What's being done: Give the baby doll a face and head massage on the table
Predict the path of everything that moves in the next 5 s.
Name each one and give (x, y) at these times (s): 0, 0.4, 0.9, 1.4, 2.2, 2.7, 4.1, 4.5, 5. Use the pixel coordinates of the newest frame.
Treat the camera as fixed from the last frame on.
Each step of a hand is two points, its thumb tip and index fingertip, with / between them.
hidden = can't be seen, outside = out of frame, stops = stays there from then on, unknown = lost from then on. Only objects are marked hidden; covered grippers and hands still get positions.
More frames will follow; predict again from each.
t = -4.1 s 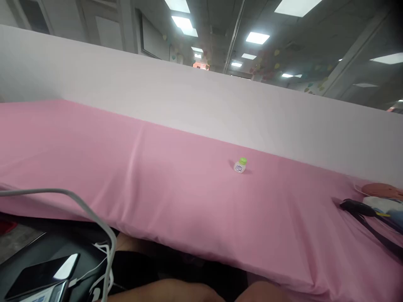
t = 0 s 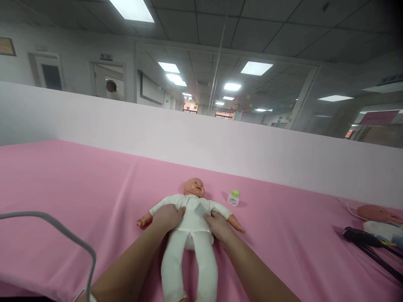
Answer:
left hand: (184, 209)/(176, 217) (180, 204)/(175, 209) (187, 179)/(187, 179) (193, 182)/(191, 179) (192, 183)/(192, 180) (196, 185)/(192, 181) (196, 187)/(192, 182) (194, 183)/(193, 182) (192, 185)/(192, 182)
right hand: (204, 214)/(203, 212) (209, 223)/(212, 228) (207, 189)/(206, 190) unknown

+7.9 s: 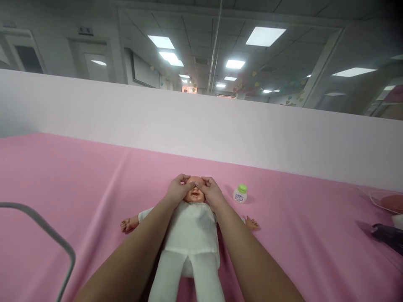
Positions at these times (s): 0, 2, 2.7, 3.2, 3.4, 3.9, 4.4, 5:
left hand: (195, 182)/(191, 179) (193, 181)/(190, 176) (195, 201)/(188, 179) (194, 199)/(186, 180) (191, 195)/(187, 180) (193, 197)/(187, 179) (195, 198)/(188, 180) (187, 187)/(191, 182)
right hand: (197, 183)/(201, 179) (198, 186)/(201, 175) (195, 202)/(204, 179) (199, 200)/(204, 179) (202, 196)/(202, 181) (199, 199)/(203, 180) (198, 200)/(202, 183) (204, 192)/(202, 183)

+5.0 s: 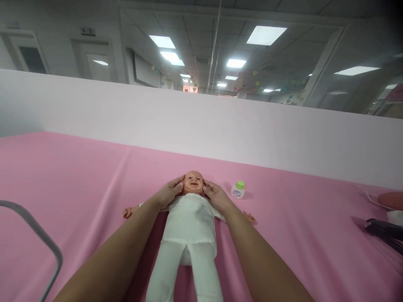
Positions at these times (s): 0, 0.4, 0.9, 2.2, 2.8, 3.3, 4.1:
left hand: (186, 182)/(190, 177) (194, 192)/(186, 177) (188, 186)/(185, 176) (191, 187)/(186, 176) (191, 187)/(185, 176) (195, 191)/(187, 177) (189, 186)/(186, 176)
right hand: (203, 187)/(200, 179) (193, 195)/(200, 180) (199, 189)/(200, 178) (198, 189)/(199, 179) (200, 187)/(200, 176) (195, 193)/(202, 177) (199, 188)/(201, 177)

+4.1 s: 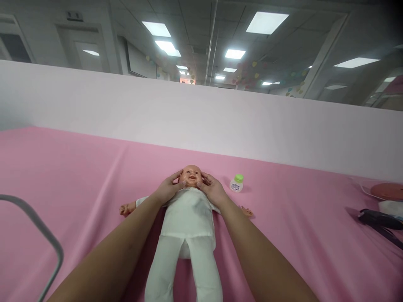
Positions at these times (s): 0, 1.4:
left hand: (186, 181)/(183, 171) (192, 187)/(185, 174)
right hand: (197, 182)/(199, 172) (191, 188)/(198, 175)

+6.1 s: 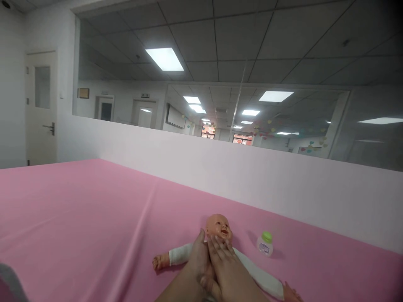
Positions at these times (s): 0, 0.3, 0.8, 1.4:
left hand: (205, 226)/(223, 228) (197, 221)/(216, 230) (209, 225)/(230, 234) (209, 224)/(231, 238)
right hand: (202, 280)/(208, 242) outside/(208, 255) (206, 276)/(214, 242) outside/(213, 265)

